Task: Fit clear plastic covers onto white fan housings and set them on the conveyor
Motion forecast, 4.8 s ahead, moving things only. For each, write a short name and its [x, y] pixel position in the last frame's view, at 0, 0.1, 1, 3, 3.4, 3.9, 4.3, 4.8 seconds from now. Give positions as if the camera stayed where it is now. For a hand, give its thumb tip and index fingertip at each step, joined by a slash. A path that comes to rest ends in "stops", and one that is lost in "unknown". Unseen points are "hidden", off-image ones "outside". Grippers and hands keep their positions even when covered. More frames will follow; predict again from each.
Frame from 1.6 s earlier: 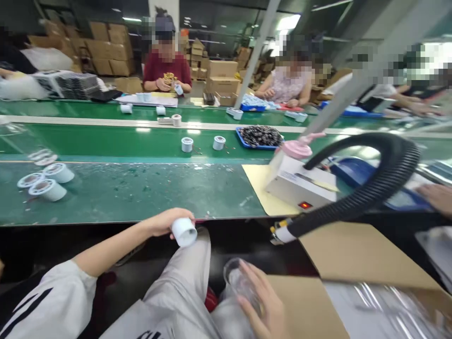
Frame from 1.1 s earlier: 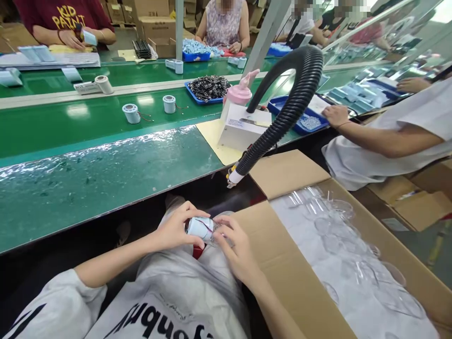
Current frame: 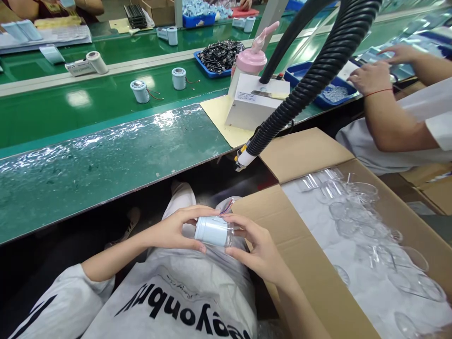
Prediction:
white cylindrical fan housing: [210, 231] [211, 231] [211, 236] hidden [132, 93] stops
clear plastic cover: [226, 234] [226, 235] [220, 239] hidden [132, 95] stops
white cylindrical fan housing: hidden hidden hidden hidden hidden outside [108, 176] [204, 216]
right hand: [223, 247]/[222, 221] [223, 246]/[221, 220] [230, 221]/[220, 230] unknown

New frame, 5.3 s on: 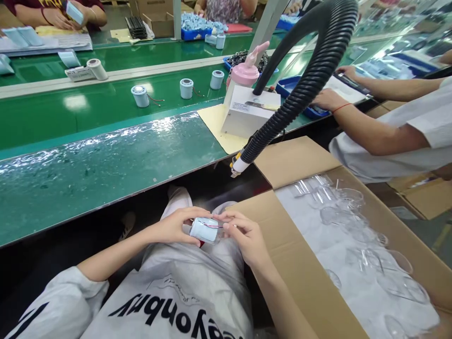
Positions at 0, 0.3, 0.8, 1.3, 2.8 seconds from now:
clear plastic cover: [225, 229] [221, 233] [217, 237] stops
left hand: [204, 247]/[215, 218] [205, 242]/[211, 212] [203, 258]/[218, 218] [200, 258]/[217, 219] [203, 251]/[211, 219]
right hand: [221, 222]/[221, 238] [213, 245]/[209, 229] [216, 249]/[215, 226] [219, 242]/[216, 224] [222, 240]/[222, 231]

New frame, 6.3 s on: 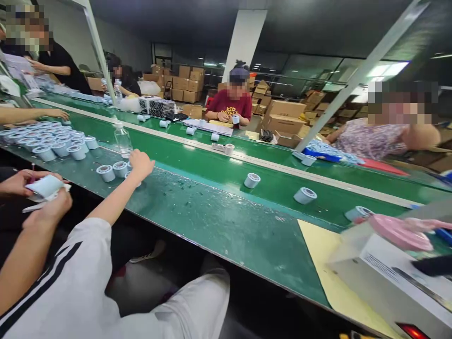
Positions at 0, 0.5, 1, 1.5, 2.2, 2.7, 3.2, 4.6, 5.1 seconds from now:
white cylindrical fan housing: hidden [147, 182] [201, 241] outside outside outside outside [313, 331] outside
left hand: [159, 161]/[145, 158] [156, 183]/[152, 179] [216, 228]/[208, 241] outside outside outside outside outside/[330, 326] outside/[299, 322]

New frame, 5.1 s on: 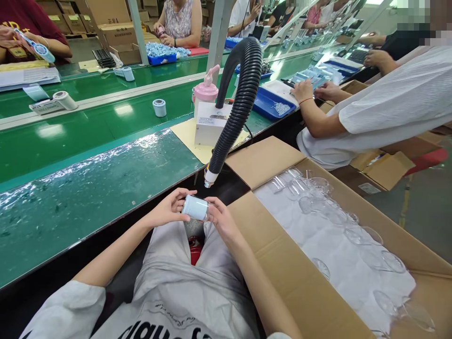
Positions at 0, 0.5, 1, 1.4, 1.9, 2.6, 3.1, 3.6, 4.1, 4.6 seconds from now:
white cylindrical fan housing: [196, 208] [196, 217] [199, 202] [200, 200] [196, 245] [196, 253] [196, 257] [195, 259] [193, 255] [191, 260]
clear plastic cover: [200, 209] [201, 217] [203, 204] [203, 203] [204, 246] [202, 254] [203, 258] [202, 260] [201, 257] [212, 270]
left hand: [192, 221]/[191, 196] [194, 227]/[188, 207] [199, 209]/[194, 191] [199, 208]/[197, 190] [189, 273]/[205, 225] [187, 281]/[204, 229] [186, 283]/[203, 234] [186, 280]/[202, 243] [189, 277]/[198, 235] [184, 271]/[197, 237]
right hand: [207, 204]/[205, 202] [207, 216]/[202, 210] [210, 200]/[204, 200] [209, 202]/[207, 198] [207, 264]/[207, 240] [211, 247]/[206, 240] [211, 238]/[203, 251] [208, 233]/[194, 269] [208, 265]/[199, 252] [206, 278]/[202, 258]

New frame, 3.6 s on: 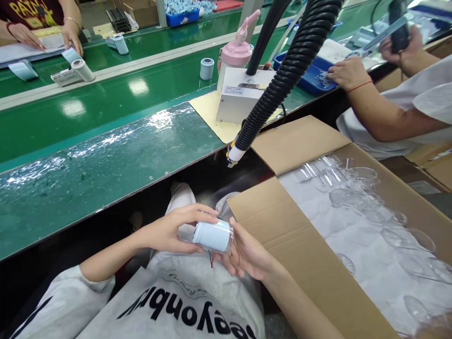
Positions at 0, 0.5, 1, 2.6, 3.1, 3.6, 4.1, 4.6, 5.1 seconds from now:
white cylindrical fan housing: [212, 235] [211, 232] [209, 236] [225, 233] [208, 219] [203, 218] [194, 222] [199, 222] [212, 224]
clear plastic cover: [219, 237] [219, 234] [230, 248] hidden hidden hidden hidden hidden hidden
clear plastic cover: hidden hidden hidden hidden hidden hidden [220, 213] [220, 223] [230, 228]
left hand: [202, 254]/[221, 221] [207, 251]/[217, 213] [202, 245]/[214, 215] [237, 218]/[231, 225] [214, 209]/[214, 205] [205, 199]/[207, 210] [205, 208]/[205, 215] [209, 239]/[209, 214] [214, 242]/[219, 209]
right hand: [226, 212]/[209, 244] [224, 243]/[219, 229] [221, 255]/[221, 236] outside unknown

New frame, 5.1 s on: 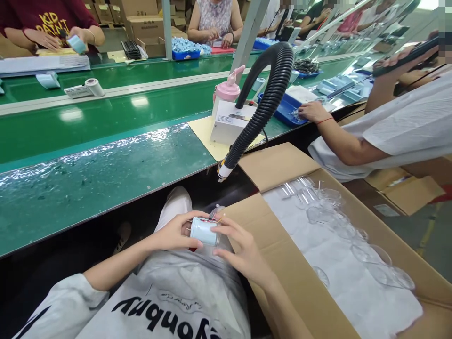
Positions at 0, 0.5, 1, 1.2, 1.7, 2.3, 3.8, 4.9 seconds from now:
white cylindrical fan housing: [203, 232] [204, 231] [207, 235] [206, 236] [206, 238] [204, 233] [133, 119] [133, 119]
clear plastic cover: [220, 235] [217, 233] [216, 236] [214, 237] [213, 239] [212, 235] [134, 121] [134, 121]
left hand: [204, 249]/[211, 219] [203, 245]/[212, 212] [204, 252]/[217, 214] [202, 253]/[216, 214] [201, 253]/[215, 216] [204, 239]/[208, 214] [99, 140]/[93, 139] [151, 189]/[156, 186]
right hand: [214, 245]/[212, 233] [213, 239]/[211, 220] [221, 229]/[216, 220] [220, 220]/[215, 223] [219, 211]/[208, 235] [215, 240]/[207, 230] unknown

